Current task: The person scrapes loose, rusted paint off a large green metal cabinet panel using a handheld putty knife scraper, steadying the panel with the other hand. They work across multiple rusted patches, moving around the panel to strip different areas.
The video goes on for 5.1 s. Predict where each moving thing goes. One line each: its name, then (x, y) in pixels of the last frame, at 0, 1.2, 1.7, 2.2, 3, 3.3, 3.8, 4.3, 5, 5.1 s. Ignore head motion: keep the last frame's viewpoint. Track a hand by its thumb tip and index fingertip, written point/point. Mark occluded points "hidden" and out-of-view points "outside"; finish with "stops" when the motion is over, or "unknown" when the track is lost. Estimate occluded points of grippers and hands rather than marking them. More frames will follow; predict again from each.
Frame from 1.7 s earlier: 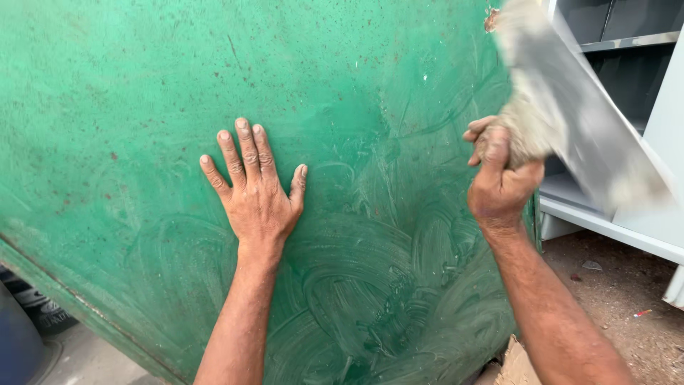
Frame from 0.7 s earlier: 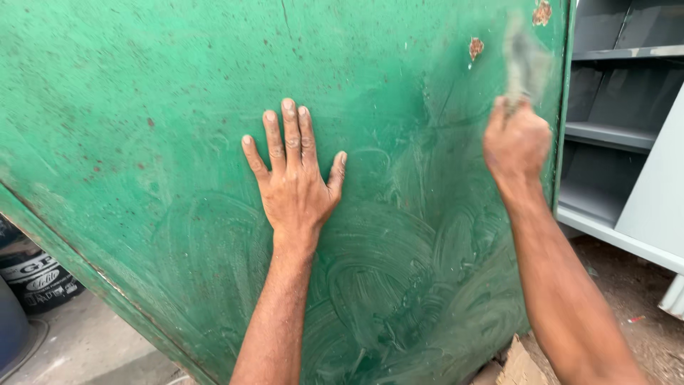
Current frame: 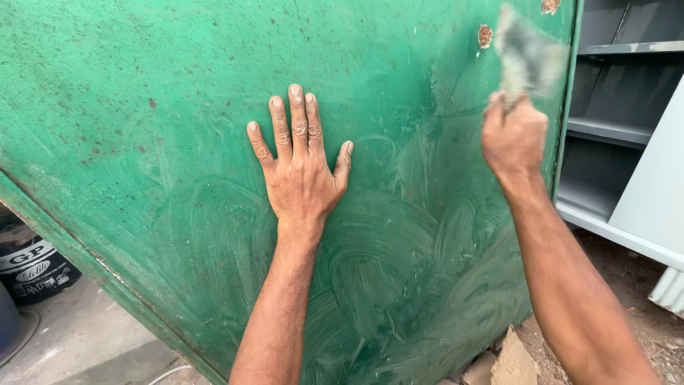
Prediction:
wide metal putty knife scraper: (524, 64) (404, 108) (420, 119) (491, 84) (461, 91) (484, 74) (447, 100) (339, 109) (392, 133) (319, 126)
left hand: (347, 141)/(305, 95) (350, 170)/(322, 125) (348, 173)/(319, 129) (347, 180)/(318, 136) (340, 186)/(309, 143) (339, 186)/(304, 145) (327, 186)/(286, 151) (269, 202)/(212, 183) (261, 218)/(206, 194) (260, 220)/(204, 196)
right hand: (502, 98)/(502, 102) (418, 134)/(425, 119) (418, 132)/(420, 131) (453, 118)/(453, 113) (449, 111)/(451, 110) (450, 108)/(453, 110) (430, 125)/(442, 113) (345, 140)/(358, 120) (351, 134)/(361, 119) (332, 150)/(343, 133)

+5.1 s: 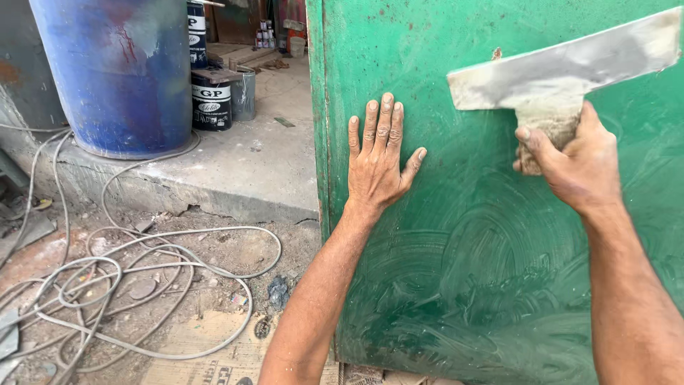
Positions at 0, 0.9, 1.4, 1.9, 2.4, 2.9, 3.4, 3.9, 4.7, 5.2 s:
wide metal putty knife scraper: (554, 88) (605, 78) (575, 91) (625, 151) (608, 140) (586, 70) (519, 63) (504, 63) (410, 110) (506, 99)
left hand: (422, 151)/(395, 105) (417, 157)/(394, 109) (412, 160)/(393, 111) (411, 165)/(391, 115) (409, 165)/(390, 116) (402, 165)/(378, 117) (394, 163)/(363, 120) (392, 170)/(340, 128) (378, 186)/(318, 129) (374, 184)/(320, 129)
right hand: (552, 118)/(572, 107) (588, 113)/(590, 116) (562, 113)/(593, 100) (557, 117)/(577, 109) (549, 113)/(564, 109) (575, 101)/(573, 102) (461, 83)/(481, 65) (428, 82)/(436, 69) (390, 151)/(397, 138) (457, 84)/(458, 85)

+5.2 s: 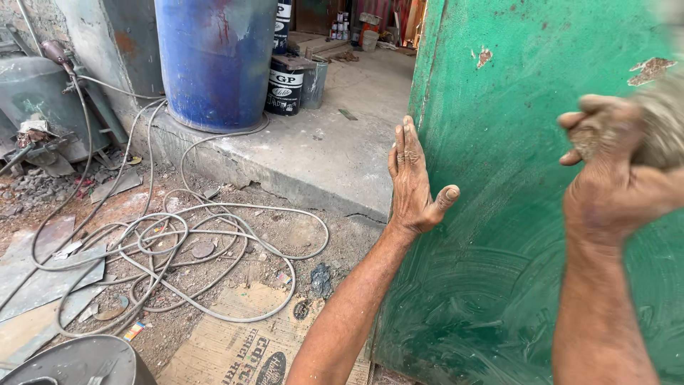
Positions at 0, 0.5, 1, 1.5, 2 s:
wide metal putty knife scraper: (657, 118) (611, 59) (531, 67) (597, 105) (634, 74)
left hand: (459, 191)/(407, 125) (454, 191)/(402, 128) (447, 193)/(397, 128) stops
right hand: (594, 94)/(590, 95) (553, 103)/(557, 101) (522, 99)/(548, 91) (542, 142)/(556, 129) (558, 93)/(599, 75)

